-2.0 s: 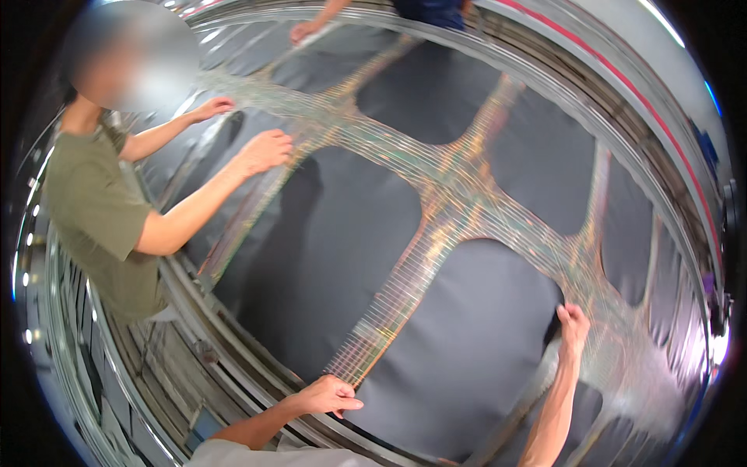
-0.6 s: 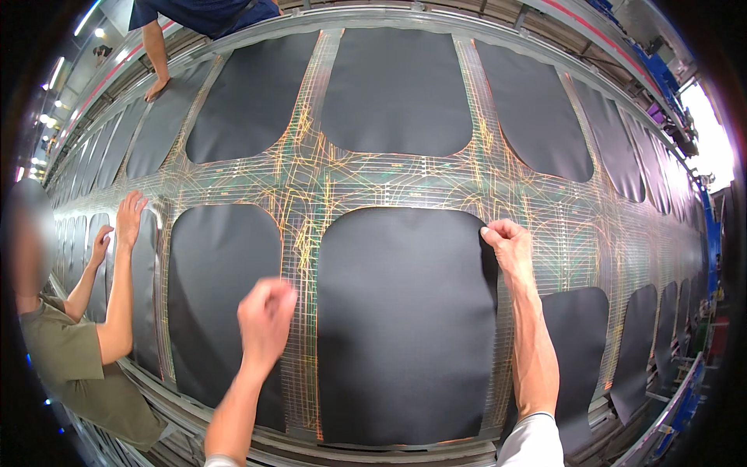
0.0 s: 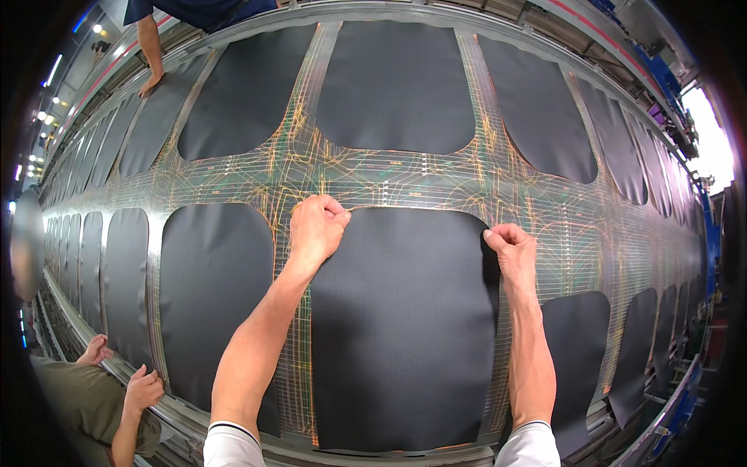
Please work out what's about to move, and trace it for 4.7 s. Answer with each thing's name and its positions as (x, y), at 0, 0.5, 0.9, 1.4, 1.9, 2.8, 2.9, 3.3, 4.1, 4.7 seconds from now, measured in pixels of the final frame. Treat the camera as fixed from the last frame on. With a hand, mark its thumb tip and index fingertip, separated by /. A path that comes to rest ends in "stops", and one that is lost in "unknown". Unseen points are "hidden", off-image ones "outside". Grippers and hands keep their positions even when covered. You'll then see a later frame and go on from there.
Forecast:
right hand: (487, 233)/(488, 233) (486, 233)/(488, 236) (487, 232)/(490, 237) (487, 231)/(489, 237) (496, 241)/(516, 224) (376, 270)/(366, 235) (377, 268)/(370, 232) (466, 236)/(481, 211) (382, 301)/(378, 256) (471, 228)/(479, 220)

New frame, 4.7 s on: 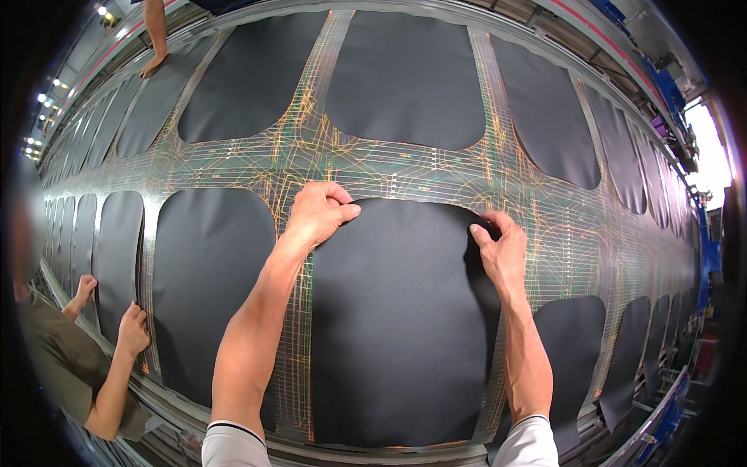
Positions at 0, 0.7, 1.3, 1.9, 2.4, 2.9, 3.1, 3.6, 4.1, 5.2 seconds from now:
left hand: (354, 211)/(347, 208) (351, 206)/(346, 208) (351, 206)/(346, 209) (353, 205)/(345, 209) (352, 205)/(345, 208) (352, 207)/(345, 207) (340, 205)/(335, 182) (307, 417)/(299, 410) (315, 421)/(310, 423) (318, 423)/(314, 432)
right hand: (477, 226)/(485, 218) (477, 222)/(479, 227) (476, 223)/(480, 228) (476, 223)/(480, 227) (477, 222)/(481, 228) (474, 222)/(478, 225) (482, 234)/(489, 213) (496, 343)/(507, 323) (473, 420)/(477, 412) (471, 416)/(470, 422)

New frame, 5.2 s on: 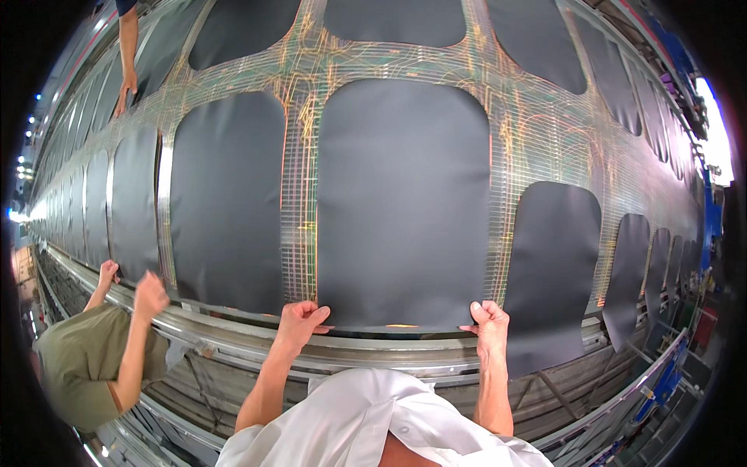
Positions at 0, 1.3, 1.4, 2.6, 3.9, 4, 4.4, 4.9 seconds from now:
right hand: (475, 302)/(474, 309) (469, 316)/(471, 317) (469, 315)/(471, 318) (470, 316)/(473, 322) (461, 103)/(465, 105) stops

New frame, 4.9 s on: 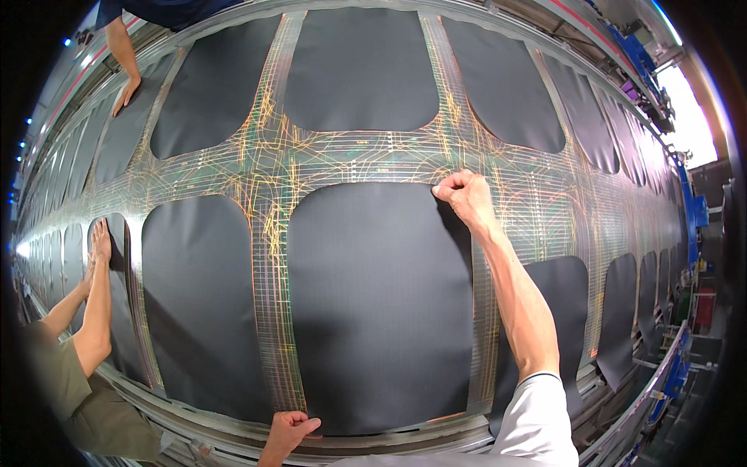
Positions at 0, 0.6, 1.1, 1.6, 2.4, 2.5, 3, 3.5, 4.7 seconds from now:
left hand: (317, 419)/(311, 430) (311, 410)/(305, 418) (311, 401)/(303, 409) (313, 405)/(308, 414) (312, 405)/(307, 414) (313, 405)/(310, 414) (316, 409)/(313, 416) stops
right hand: (437, 191)/(443, 189) (489, 361)/(489, 356) (492, 287)/(490, 278) (452, 206)/(457, 204) (454, 204)/(460, 202) (457, 205)/(462, 203) (446, 213)/(464, 198) (357, 216)/(375, 179) (409, 210)/(425, 177)

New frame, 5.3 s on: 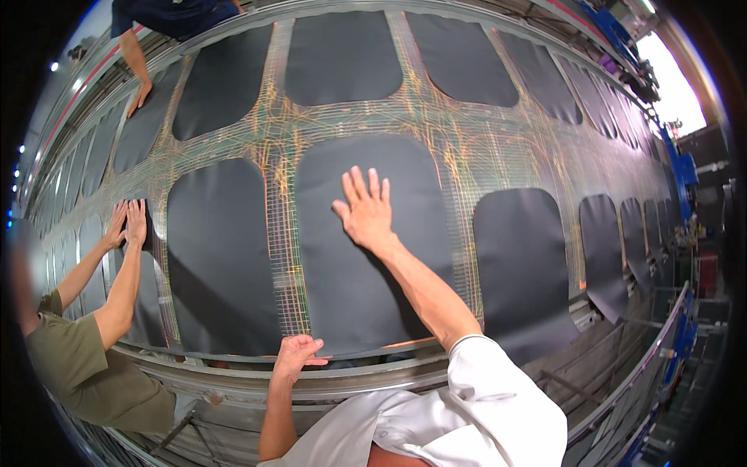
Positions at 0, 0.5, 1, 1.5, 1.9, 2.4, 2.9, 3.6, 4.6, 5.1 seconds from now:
dark gray sheet with rounded corners: (373, 245) (371, 243) (372, 242) (373, 243) (373, 241) (373, 241) (373, 241) (372, 241) (372, 236) (362, 159)
left hand: (320, 340)/(315, 350) (319, 340)/(316, 350) (323, 338)/(323, 336) (328, 339)/(329, 341) (304, 347)/(307, 347) (331, 339)/(320, 320) (343, 345)/(327, 317) (365, 319)/(357, 287) (332, 332)/(357, 341) (254, 146)/(273, 152)
right hand: (335, 207)/(347, 177) (381, 207)/(400, 176) (381, 207)/(403, 180) (312, 255)/(303, 219) (347, 385)/(326, 355) (367, 339)/(370, 308) (446, 323)/(461, 309) (451, 319)/(453, 319) (427, 269)/(432, 269) (456, 125)/(451, 133)

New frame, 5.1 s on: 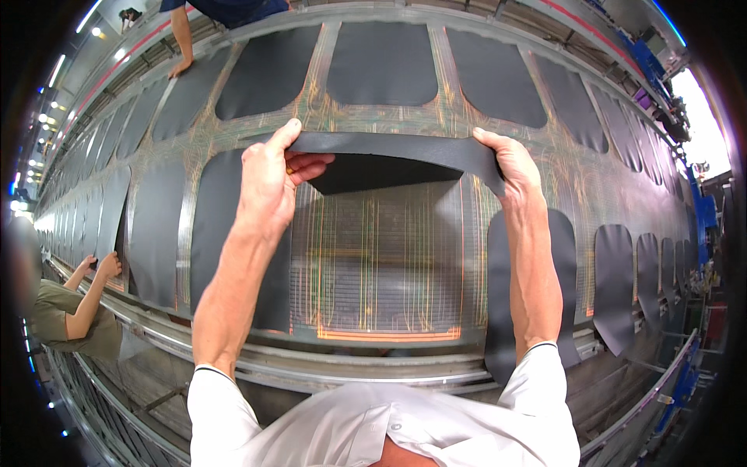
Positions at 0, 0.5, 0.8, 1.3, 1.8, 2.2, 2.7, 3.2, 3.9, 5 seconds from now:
dark gray sheet with rounded corners: (385, 161) (373, 56) (382, 197) (380, 221) (375, 232) (377, 232) (382, 238) stops
left hand: (289, 131)/(304, 139) (211, 84)/(215, 80) (294, 255)/(293, 238) (307, 287)/(307, 296) (313, 315)/(310, 318) (312, 317)/(309, 322) (315, 325)/(311, 329) (318, 332)/(315, 337) stops
right hand: (471, 134)/(466, 142) (503, 59)/(490, 61) (446, 234)/(437, 219) (437, 274)/(438, 272) (446, 288)/(450, 295) (447, 291)/(454, 300) (449, 299)/(460, 309) (453, 305)/(464, 314) (454, 309)/(467, 316) (455, 312)/(466, 316)

